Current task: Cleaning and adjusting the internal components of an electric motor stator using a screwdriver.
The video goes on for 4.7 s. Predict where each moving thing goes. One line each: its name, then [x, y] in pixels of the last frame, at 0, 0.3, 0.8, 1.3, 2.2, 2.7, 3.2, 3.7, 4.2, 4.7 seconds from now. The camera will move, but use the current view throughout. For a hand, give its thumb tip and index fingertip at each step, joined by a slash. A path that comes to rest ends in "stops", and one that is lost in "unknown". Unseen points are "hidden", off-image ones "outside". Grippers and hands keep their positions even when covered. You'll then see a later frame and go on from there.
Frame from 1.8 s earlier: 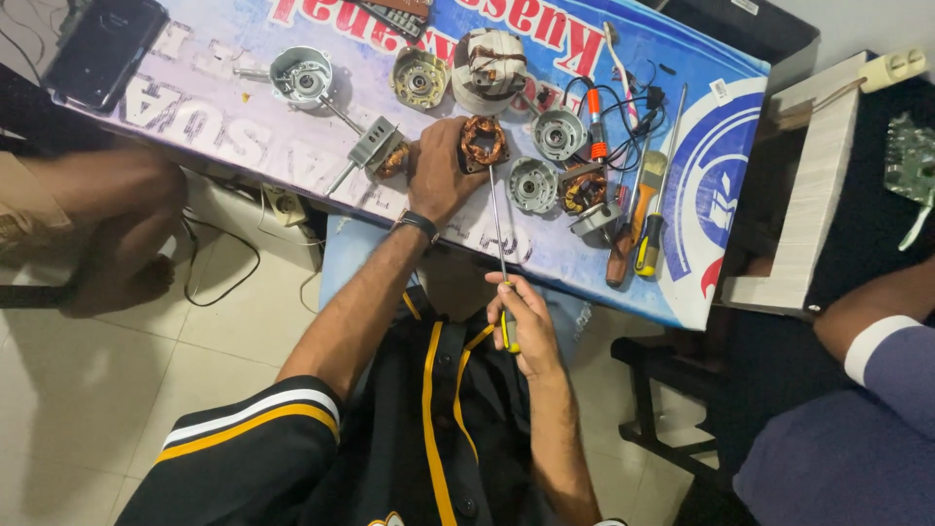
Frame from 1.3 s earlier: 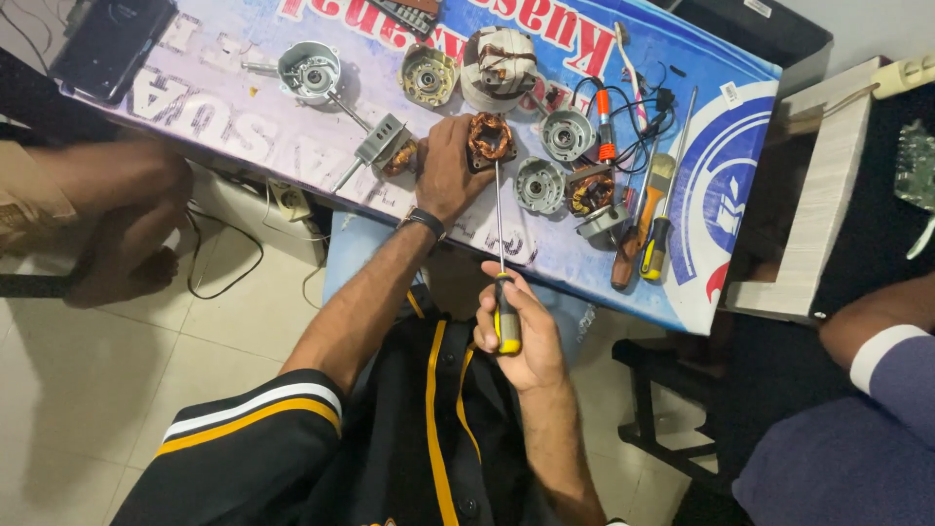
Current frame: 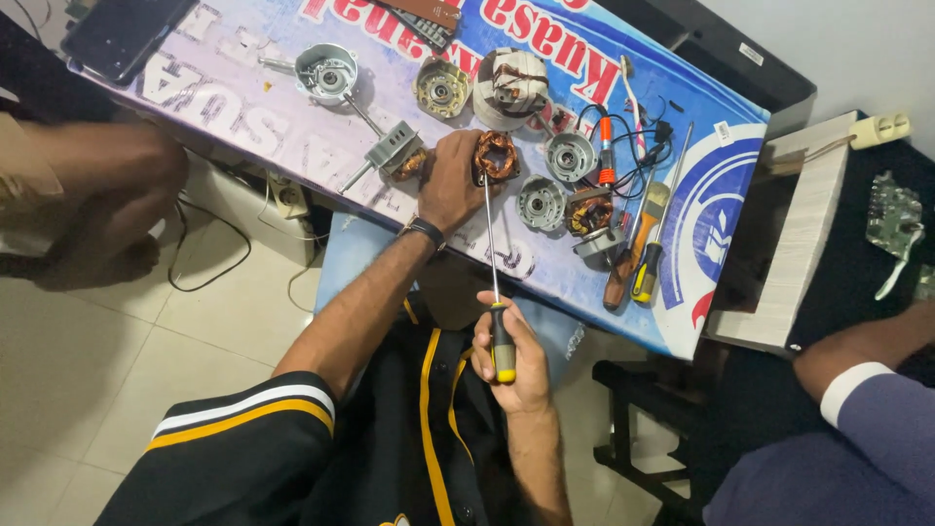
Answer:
long screwdriver with black, grey and yellow handle: [495, 278] [484, 274] [482, 265] [466, 268] [480, 249] [486, 248] [492, 251] [495, 251] stops
right hand: [506, 313]/[481, 296] [484, 310]/[472, 294] [477, 299]/[471, 288] [460, 296]/[440, 274] [468, 285]/[457, 281] [470, 283]/[457, 295] [486, 289]/[474, 305] [488, 289]/[496, 316] [494, 290]/[497, 317] [495, 285]/[505, 307]

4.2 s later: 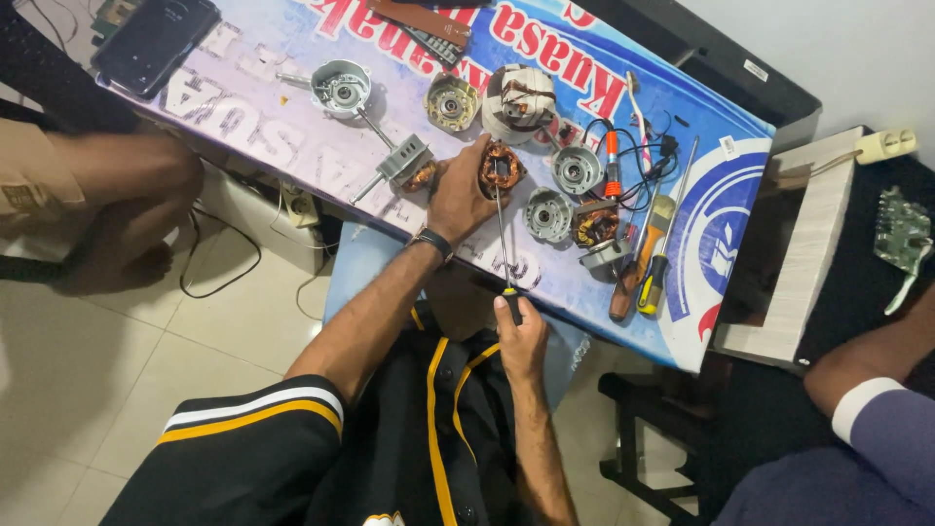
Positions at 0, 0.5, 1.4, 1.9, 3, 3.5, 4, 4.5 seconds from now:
long screwdriver with black, grey and yellow handle: [505, 257] [506, 256] [528, 271] [494, 281] [517, 282] [522, 277] [528, 277] [500, 275]
right hand: [501, 299]/[504, 326] [503, 295]/[512, 316] [520, 301]/[531, 312] [499, 313]/[473, 308] [523, 334]/[529, 304] [530, 329]/[535, 298] [538, 324]/[540, 295] [494, 327]/[504, 304]

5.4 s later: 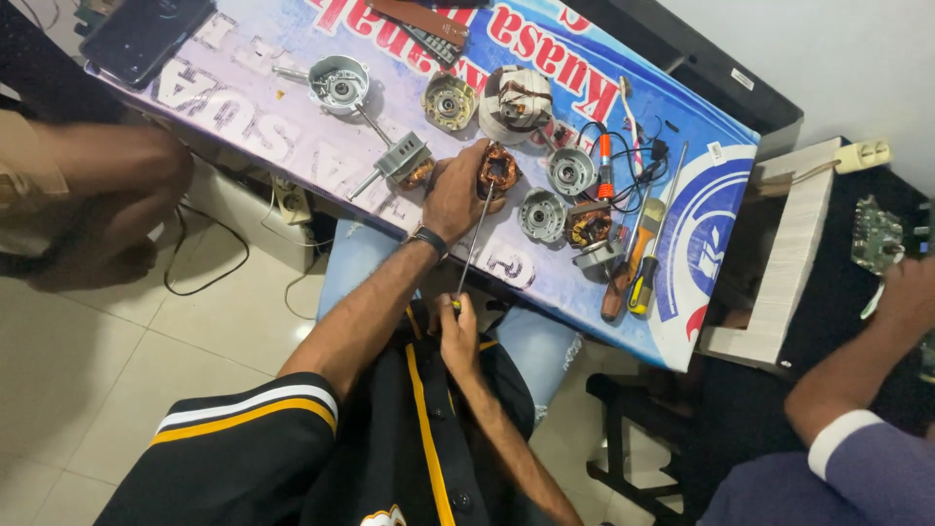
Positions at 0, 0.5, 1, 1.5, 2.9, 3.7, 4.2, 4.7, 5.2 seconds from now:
long screwdriver with black, grey and yellow handle: [469, 260] [503, 276] [520, 262] [513, 276] [497, 265] [496, 240] [520, 269] [527, 262] [506, 245]
right hand: [445, 296]/[440, 302] [501, 316]/[504, 297] [523, 309]/[520, 291] [521, 313]/[514, 298] [493, 306]/[497, 290] [491, 287]/[496, 270] [522, 316]/[525, 296] [535, 300]/[531, 283] [509, 292]/[510, 273]

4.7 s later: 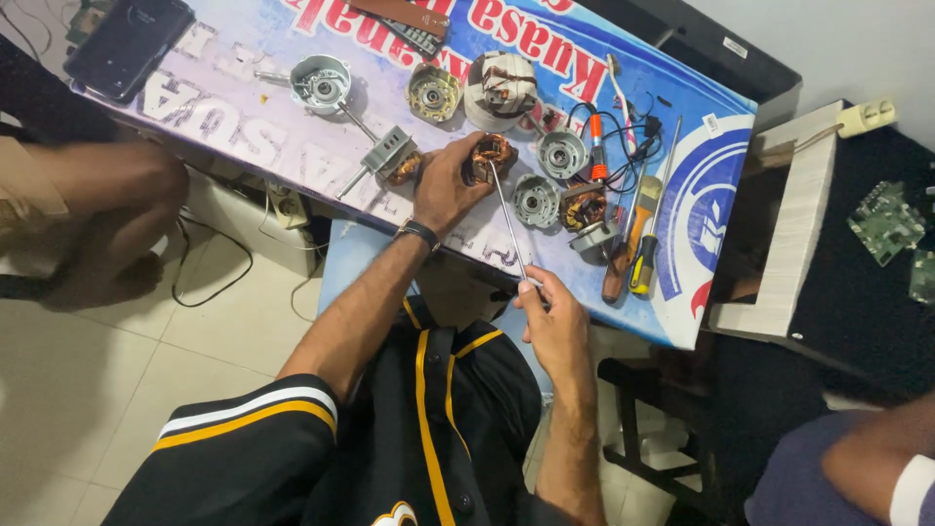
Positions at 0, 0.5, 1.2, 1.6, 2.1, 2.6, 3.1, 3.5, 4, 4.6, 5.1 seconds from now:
long screwdriver with black, grey and yellow handle: [517, 248] [495, 232] [478, 230] [481, 232] [491, 270] [495, 288] stops
left hand: [491, 185]/[481, 131] [499, 177]/[478, 127] [497, 167]/[472, 120] [495, 168]/[472, 122] [492, 176]/[463, 118] [495, 171]/[467, 122] [497, 176]/[474, 130] [490, 186]/[477, 123] [491, 181]/[472, 128] [492, 176]/[472, 132] [503, 183]/[475, 129]
right hand: [527, 286]/[523, 269] [501, 280]/[501, 261] [469, 272]/[480, 250] [472, 272]/[481, 250] [493, 309]/[492, 291] [490, 320]/[493, 305] stops

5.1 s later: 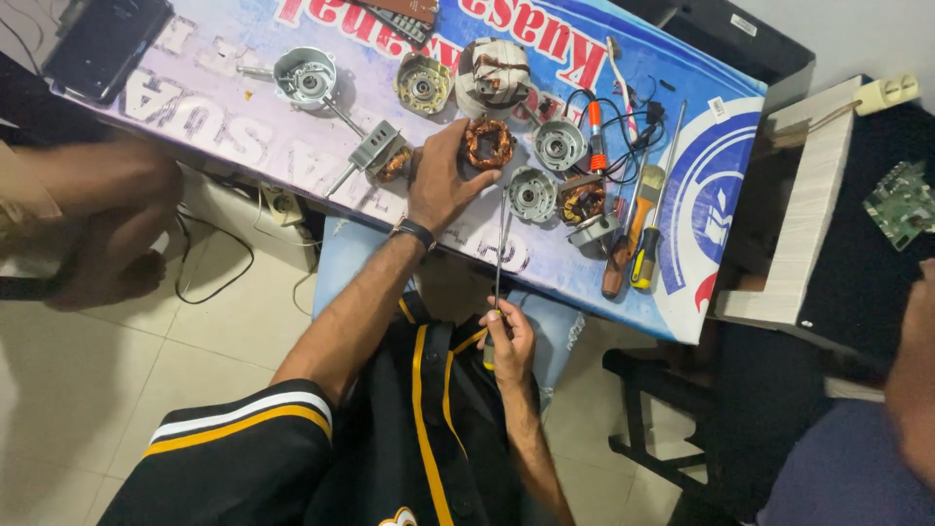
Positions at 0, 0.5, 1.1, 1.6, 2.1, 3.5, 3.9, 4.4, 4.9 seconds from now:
long screwdriver with black, grey and yellow handle: [498, 279] [498, 279] [497, 279] [490, 280] [494, 256] [470, 226] [457, 220] [506, 257] [501, 255]
left hand: [499, 176]/[468, 120] [485, 166]/[466, 123] [490, 191]/[499, 143] [481, 180]/[470, 114] [478, 176]/[472, 115] [482, 171]/[467, 111] [490, 174]/[467, 114] [486, 180]/[473, 122] [482, 178]/[474, 124]
right hand: [493, 312]/[493, 298] [493, 313]/[493, 299] [491, 311]/[490, 299] [484, 315]/[488, 300] [491, 295]/[493, 278] [464, 257]/[446, 250] [444, 246]/[427, 253] [511, 288]/[494, 286] [494, 294]/[490, 283]

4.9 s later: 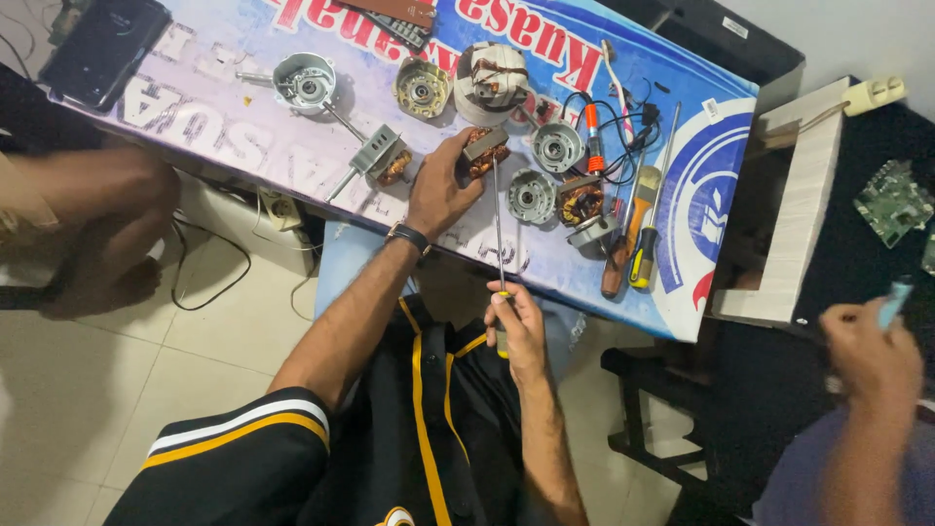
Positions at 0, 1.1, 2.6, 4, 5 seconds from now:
copper-wound motor stator: [485, 150] [485, 149] [490, 156] [486, 172] [482, 170]
long screwdriver with black, grey and yellow handle: [501, 257] [510, 257] [520, 228] [593, 273] [564, 269]
left hand: [481, 181]/[473, 128] [479, 181]/[473, 129] [474, 181]/[487, 129] [463, 180]/[496, 150] [457, 179]/[489, 149]
right hand: [495, 296]/[490, 285] [507, 294]/[504, 280] [534, 262]/[532, 264] [615, 327]/[626, 308] [592, 316]/[603, 297]

